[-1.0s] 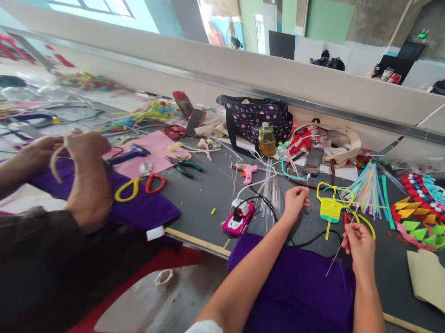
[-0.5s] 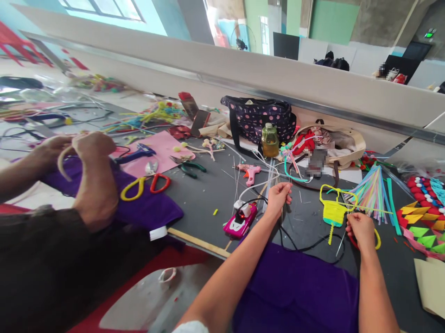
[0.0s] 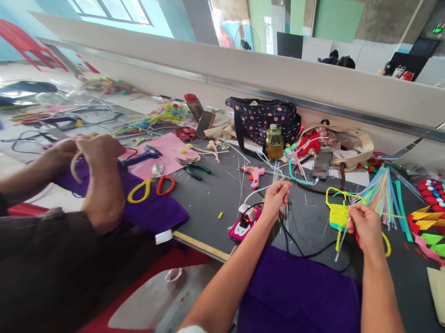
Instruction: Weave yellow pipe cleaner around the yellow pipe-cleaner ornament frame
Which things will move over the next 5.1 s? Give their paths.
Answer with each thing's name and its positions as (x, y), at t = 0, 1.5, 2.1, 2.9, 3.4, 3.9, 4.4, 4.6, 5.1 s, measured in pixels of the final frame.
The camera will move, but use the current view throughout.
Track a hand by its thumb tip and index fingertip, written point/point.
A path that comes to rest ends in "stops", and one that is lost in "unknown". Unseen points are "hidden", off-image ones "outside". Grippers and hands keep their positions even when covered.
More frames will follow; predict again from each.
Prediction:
small bunch of thin metal wires: (346, 231) (302, 213) (302, 221) (303, 219) (312, 210) (316, 206) (315, 205) (316, 205) (322, 211)
left hand: (290, 185)/(292, 186) (289, 189)/(292, 184) (293, 178)/(297, 177) (286, 155)/(290, 150) (314, 186)/(313, 182) (301, 197)/(302, 197) (311, 199)/(314, 201) (317, 201)/(321, 204) (327, 206)/(331, 210)
right hand: (347, 207)/(348, 212) (302, 202)/(306, 204) (308, 206)/(318, 197) (312, 204)/(317, 196) (325, 196)/(327, 185) (339, 193)/(337, 196) (331, 193)/(330, 197) (331, 193)/(329, 196) (334, 194)/(333, 192)

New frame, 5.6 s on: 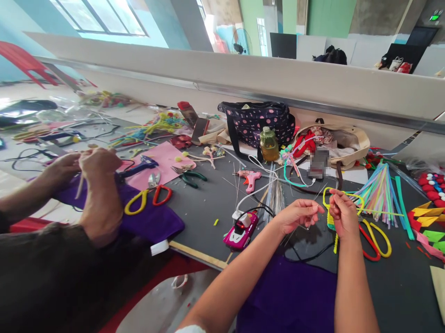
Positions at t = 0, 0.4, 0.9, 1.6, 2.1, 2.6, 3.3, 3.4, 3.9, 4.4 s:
small bunch of thin metal wires: (327, 211) (336, 203) (341, 201) (323, 199) (320, 211) (325, 209) (325, 209) (325, 209) stops
thin metal wire: (306, 212) (305, 213) (304, 212) hidden hidden hidden hidden hidden (285, 197) (288, 187)
left hand: (319, 209)/(322, 213) (311, 204)/(318, 209) (306, 210)/(307, 209) (313, 208)/(313, 211) (316, 213)/(315, 213) (285, 191)/(285, 187) (287, 181)/(286, 179) (288, 185)/(286, 180) (293, 182)/(289, 175) (304, 172)/(303, 170)
right hand: (335, 196)/(332, 193) (339, 196)/(339, 197) (342, 194)/(342, 196) (330, 195)/(330, 193) (331, 195)/(331, 198) (336, 194)/(336, 197) (334, 193)/(334, 197) stops

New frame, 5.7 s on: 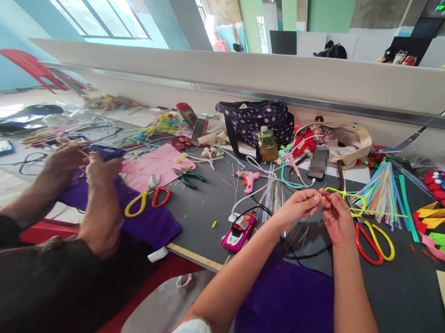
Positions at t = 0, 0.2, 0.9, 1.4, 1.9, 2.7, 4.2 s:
small bunch of thin metal wires: (321, 207) (321, 217) (328, 207) (314, 215) (311, 209) stops
thin metal wire: (306, 215) (306, 218) (303, 208) (282, 212) (282, 213) stops
left hand: (323, 197)/(324, 207) (327, 204)/(329, 208) (319, 196)/(317, 198) (298, 181)/(297, 184) (301, 183)/(300, 188) stops
right hand: (332, 197)/(330, 200) (338, 196)/(338, 196) (344, 193)/(344, 193) (317, 202)/(318, 204) (313, 197)/(315, 198) (320, 196)/(322, 197) (319, 197)/(320, 198)

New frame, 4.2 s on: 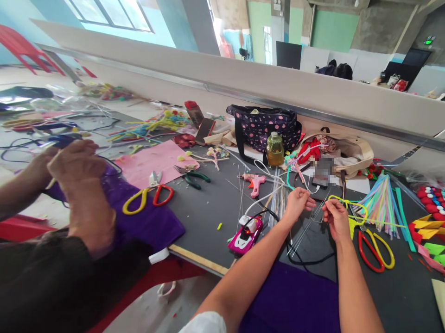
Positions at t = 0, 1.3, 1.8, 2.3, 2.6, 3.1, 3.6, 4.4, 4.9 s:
small bunch of thin metal wires: (321, 213) (319, 213) (319, 214) (320, 214) (320, 214) (318, 214) (318, 215) (295, 221) (296, 224)
left hand: (312, 191)/(309, 194) (312, 191)/(309, 194) (313, 191)/(310, 194) (312, 190)/(309, 193) (310, 189)/(307, 191) (309, 190)/(307, 192) (310, 191)/(307, 193) (289, 194)/(292, 193) (290, 196)/(291, 192)
right hand: (328, 203)/(328, 205) (325, 203)/(325, 204) (325, 203)/(325, 204) (326, 202)/(326, 204) (327, 202)/(327, 203) (325, 202)/(325, 204) (324, 202)/(325, 203) (297, 212)/(298, 209) (298, 212)/(301, 206)

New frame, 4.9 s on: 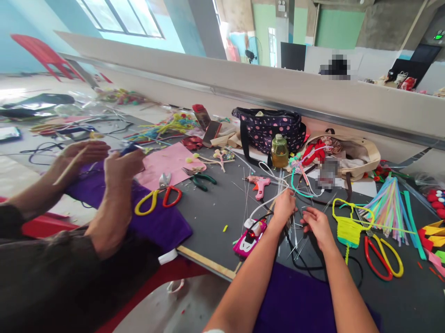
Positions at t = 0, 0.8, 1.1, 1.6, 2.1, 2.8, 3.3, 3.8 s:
small bunch of thin metal wires: (301, 228) (313, 225) (322, 217) (322, 212) (320, 215) (324, 209) (311, 229) (311, 237)
left hand: (294, 199)/(296, 195) (302, 194)/(301, 196) (305, 195)/(304, 194) (307, 197)/(307, 194) (305, 193)/(305, 193) (305, 189)/(305, 190) (290, 194)/(290, 195) unknown
right hand: (303, 216)/(306, 209) (319, 198)/(320, 200) (335, 199)/(336, 201) (335, 197)/(334, 199) (331, 198)/(331, 201) (338, 191)/(338, 194) (313, 202)/(314, 204) (312, 208)/(312, 205)

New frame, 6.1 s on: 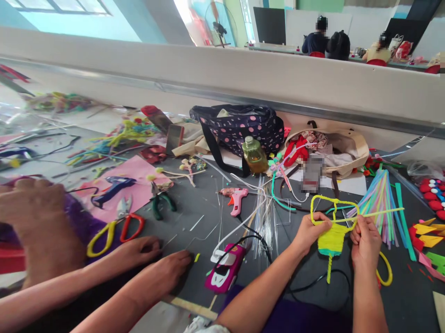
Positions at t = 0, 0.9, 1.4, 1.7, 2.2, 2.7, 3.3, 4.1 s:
yellow pipe-cleaner ornament frame: (332, 236) (328, 232) (323, 233) (326, 236) (324, 235) (318, 234) (320, 235) (316, 227)
left hand: (334, 225)/(331, 226) (327, 218)/(323, 221) (329, 221)/(327, 223) (331, 223)/(329, 222) (327, 221)/(326, 222) (324, 220)/(324, 220) (324, 225)/(328, 219) (318, 217)/(321, 211)
right hand: (360, 216)/(361, 224) (341, 218)/(343, 223) (336, 221)/(336, 225) (338, 223)/(339, 227) (338, 229)/(336, 227) (324, 236)/(327, 211) (324, 234)/(332, 208) (322, 249)/(320, 223)

